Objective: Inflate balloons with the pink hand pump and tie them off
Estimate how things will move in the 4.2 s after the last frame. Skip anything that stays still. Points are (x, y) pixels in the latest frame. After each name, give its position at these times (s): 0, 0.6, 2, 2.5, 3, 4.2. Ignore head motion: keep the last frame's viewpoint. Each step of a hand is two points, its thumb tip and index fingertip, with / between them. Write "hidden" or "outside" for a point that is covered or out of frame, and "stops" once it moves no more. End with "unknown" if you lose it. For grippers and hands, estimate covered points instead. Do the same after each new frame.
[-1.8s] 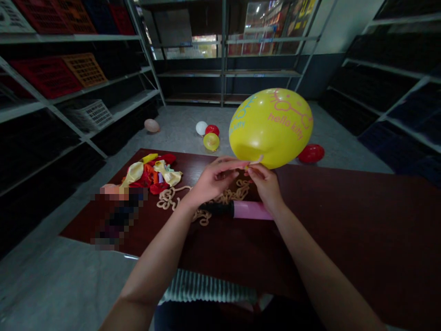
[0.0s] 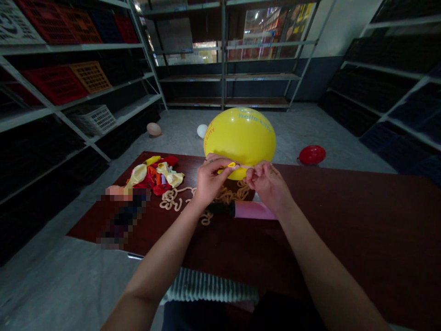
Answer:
yellow Hello Kitty balloon: (240, 141) (265, 144) (253, 140) (245, 139) (239, 138) (247, 140)
short beige string: (245, 166) hidden (256, 177) (237, 176) (238, 177) (234, 172)
left hand: (237, 166)/(237, 166) (236, 163)/(237, 166) (243, 179)/(245, 171) (234, 168)/(233, 171) (235, 170)/(236, 169) (230, 163)/(229, 179)
right hand: (263, 162)/(259, 177) (226, 185)/(225, 180) (252, 180)/(256, 187) (247, 172)/(244, 185) (243, 186)/(239, 182) (237, 175)/(237, 178)

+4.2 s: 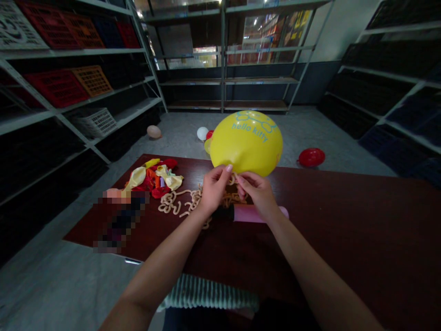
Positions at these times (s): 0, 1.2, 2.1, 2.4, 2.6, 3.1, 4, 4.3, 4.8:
short beige string: (234, 175) (231, 162) hidden hidden hidden hidden (233, 169) (232, 172) (221, 172)
left hand: (230, 166)/(228, 182) (240, 176)/(248, 168) (239, 172)/(238, 178) (239, 171)/(234, 174) (239, 171)/(236, 171) (241, 172)/(241, 171) (230, 164)/(229, 162) (224, 161)/(230, 171) (205, 153)/(208, 166)
right hand: (237, 178)/(237, 181) (245, 171)/(243, 173) (245, 178)/(240, 175) (240, 178)/(238, 176) (243, 173)/(241, 175) (244, 173)/(244, 175) (240, 175)/(240, 179) (238, 178)/(238, 182) (234, 183)/(235, 188)

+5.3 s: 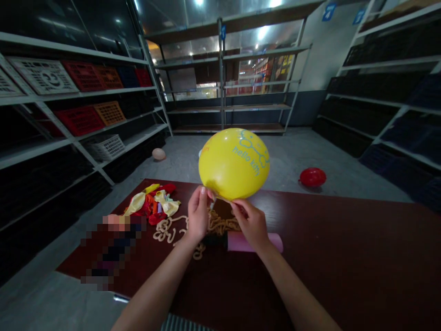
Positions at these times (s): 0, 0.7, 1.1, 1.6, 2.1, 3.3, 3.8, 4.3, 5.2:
yellow Hello Kitty balloon: (234, 164) (255, 93) (257, 98) (229, 166) (228, 187) stops
pink hand pump: (240, 242) (240, 242) (240, 242) (244, 243) (244, 233) (246, 212) (248, 211) (246, 215) (232, 238)
pale cream balloon: (172, 207) (172, 207) (171, 207) (171, 206) (171, 206) (228, 204) (230, 200) (224, 202) (193, 191)
short beige string: (218, 197) (227, 107) hidden hidden hidden hidden hidden hidden hidden
left hand: (204, 188)/(211, 199) (250, 148)/(245, 132) (214, 163)/(211, 153) (169, 212)/(172, 204) (163, 215)/(165, 204) (217, 193)/(220, 196) (225, 199)/(222, 202) (218, 199)/(224, 201) (189, 187)/(193, 188)
right hand: (233, 205)/(230, 205) (246, 203)/(242, 196) (244, 201)/(239, 198) (242, 246)/(235, 229) (240, 229)/(237, 218) (249, 208)/(232, 202) (250, 208)/(235, 202) (246, 209)/(233, 208) (228, 230)/(220, 241)

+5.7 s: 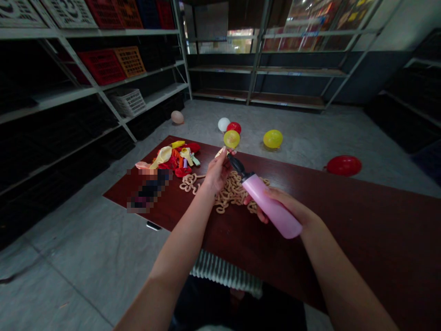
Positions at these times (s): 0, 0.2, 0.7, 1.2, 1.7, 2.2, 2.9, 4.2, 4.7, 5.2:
pink hand pump: (265, 200) (265, 199) (268, 198) (260, 205) (261, 202) (267, 184) (281, 172) (265, 179) (254, 180) (253, 177)
pale cream balloon: (221, 153) (223, 152) (225, 151) (212, 165) (188, 157) (175, 146) (242, 120) (172, 144) (192, 147) (195, 147)
left hand: (226, 147)/(232, 150) (229, 148)/(235, 151) (235, 150)/(240, 155) (225, 146)/(236, 152) (210, 149)/(210, 146) (192, 136)/(206, 148) (267, 121)/(273, 146) (185, 130)/(198, 150) (211, 139)/(219, 158) (213, 139)/(220, 156)
right hand: (262, 190)/(247, 201) (263, 189)/(248, 201) (266, 188)/(249, 196) (251, 200)/(244, 197) (257, 210)/(252, 189) (268, 197)/(273, 190) (278, 179)/(287, 176) (266, 185)/(278, 177) (255, 187)/(265, 178) (253, 184)/(265, 174)

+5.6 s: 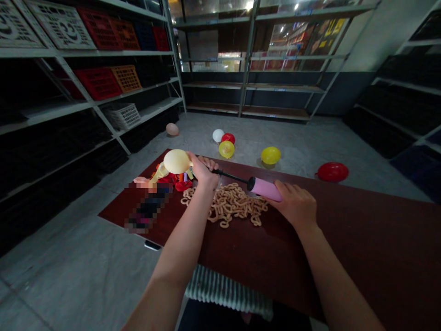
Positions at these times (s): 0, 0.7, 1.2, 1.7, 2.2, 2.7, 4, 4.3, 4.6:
pink hand pump: (262, 188) (264, 190) (253, 190) (262, 187) (268, 187) (256, 193) (265, 189) (256, 193) (256, 192)
pale cream balloon: (176, 161) (184, 159) (200, 162) (182, 160) (167, 157) (201, 159) (165, 156) (183, 153) (198, 158)
left hand: (185, 150)/(202, 165) (200, 150)/(207, 167) (213, 154)/(226, 173) (197, 149)/(207, 165) (186, 143)/(197, 162) (221, 154)/(229, 175) (185, 143)/(195, 163) (202, 145)/(213, 168) (219, 153)/(228, 174)
right hand: (266, 194)/(276, 183) (268, 196)/(276, 186) (254, 198)/(264, 186) (264, 194)/(274, 181) (272, 193)/(281, 182) (258, 200)/(267, 189) (267, 196)/(277, 185) (258, 200)/(267, 188) (257, 200)/(266, 188)

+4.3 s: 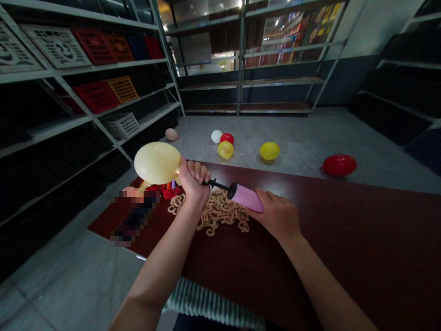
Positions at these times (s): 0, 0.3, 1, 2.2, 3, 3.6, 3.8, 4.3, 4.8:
pink hand pump: (245, 197) (244, 196) (257, 191) (242, 197) (259, 189) (254, 195) (248, 197) (246, 193) (262, 188)
pale cream balloon: (158, 163) (175, 166) (158, 167) (172, 168) (150, 172) (161, 164) (170, 164) (160, 165) (143, 169)
left hand: (179, 152)/(192, 176) (199, 159)/(209, 180) (183, 157)/(190, 172) (199, 160)/(206, 180) (179, 159)/(181, 173) (190, 156)/(199, 180) (201, 160)/(209, 184) (190, 156)/(197, 176) (176, 157)/(180, 173)
right hand: (247, 204)/(256, 191) (245, 205)/(255, 191) (261, 198)/(271, 184) (244, 206)/(254, 194) (266, 195)/(274, 182) (257, 202)/(266, 191) (249, 205)/(259, 193) (250, 201)/(259, 187) (269, 194)/(275, 180)

